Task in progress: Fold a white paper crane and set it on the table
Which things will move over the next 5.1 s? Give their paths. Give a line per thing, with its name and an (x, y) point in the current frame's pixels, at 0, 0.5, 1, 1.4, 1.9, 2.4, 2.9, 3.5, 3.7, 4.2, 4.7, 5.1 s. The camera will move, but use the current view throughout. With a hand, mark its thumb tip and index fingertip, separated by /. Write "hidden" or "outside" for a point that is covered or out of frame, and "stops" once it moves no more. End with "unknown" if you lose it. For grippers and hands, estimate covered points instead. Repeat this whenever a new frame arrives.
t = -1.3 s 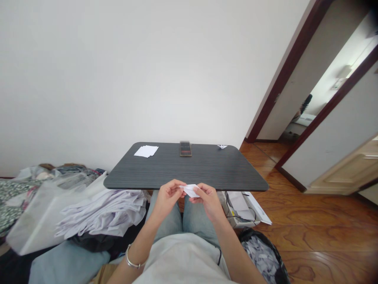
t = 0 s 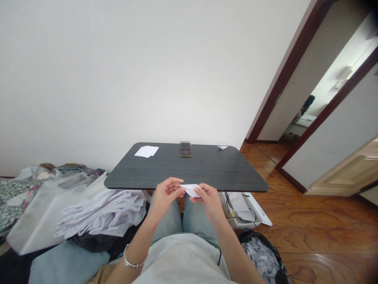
left hand: (185, 189)/(184, 183) (185, 189)/(183, 188) (183, 187)/(184, 188) (187, 190)/(185, 188) (186, 189)/(185, 190) (184, 187)/(185, 190) (184, 186)/(184, 191) (184, 186)/(184, 192) (184, 186)/(184, 192) (189, 190)/(186, 193) stops

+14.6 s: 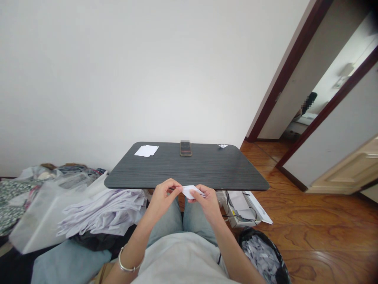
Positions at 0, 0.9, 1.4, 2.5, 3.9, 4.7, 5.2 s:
left hand: (182, 187)/(183, 192) (185, 188)/(185, 193) (187, 190)/(187, 193) (179, 186)/(181, 189) (182, 184)/(179, 174) stops

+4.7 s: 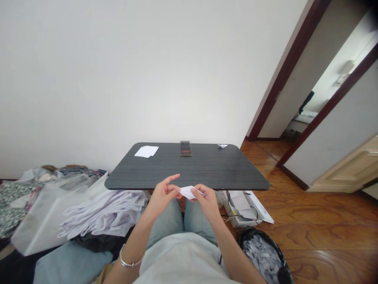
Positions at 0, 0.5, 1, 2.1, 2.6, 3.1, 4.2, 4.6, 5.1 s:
left hand: (183, 189)/(180, 175) (181, 186)/(180, 173) (186, 189)/(182, 177) (188, 192)/(184, 179) (188, 192)/(185, 178) (185, 193)/(183, 178) (184, 187)/(182, 181) (183, 187)/(183, 182) (183, 188)/(182, 187)

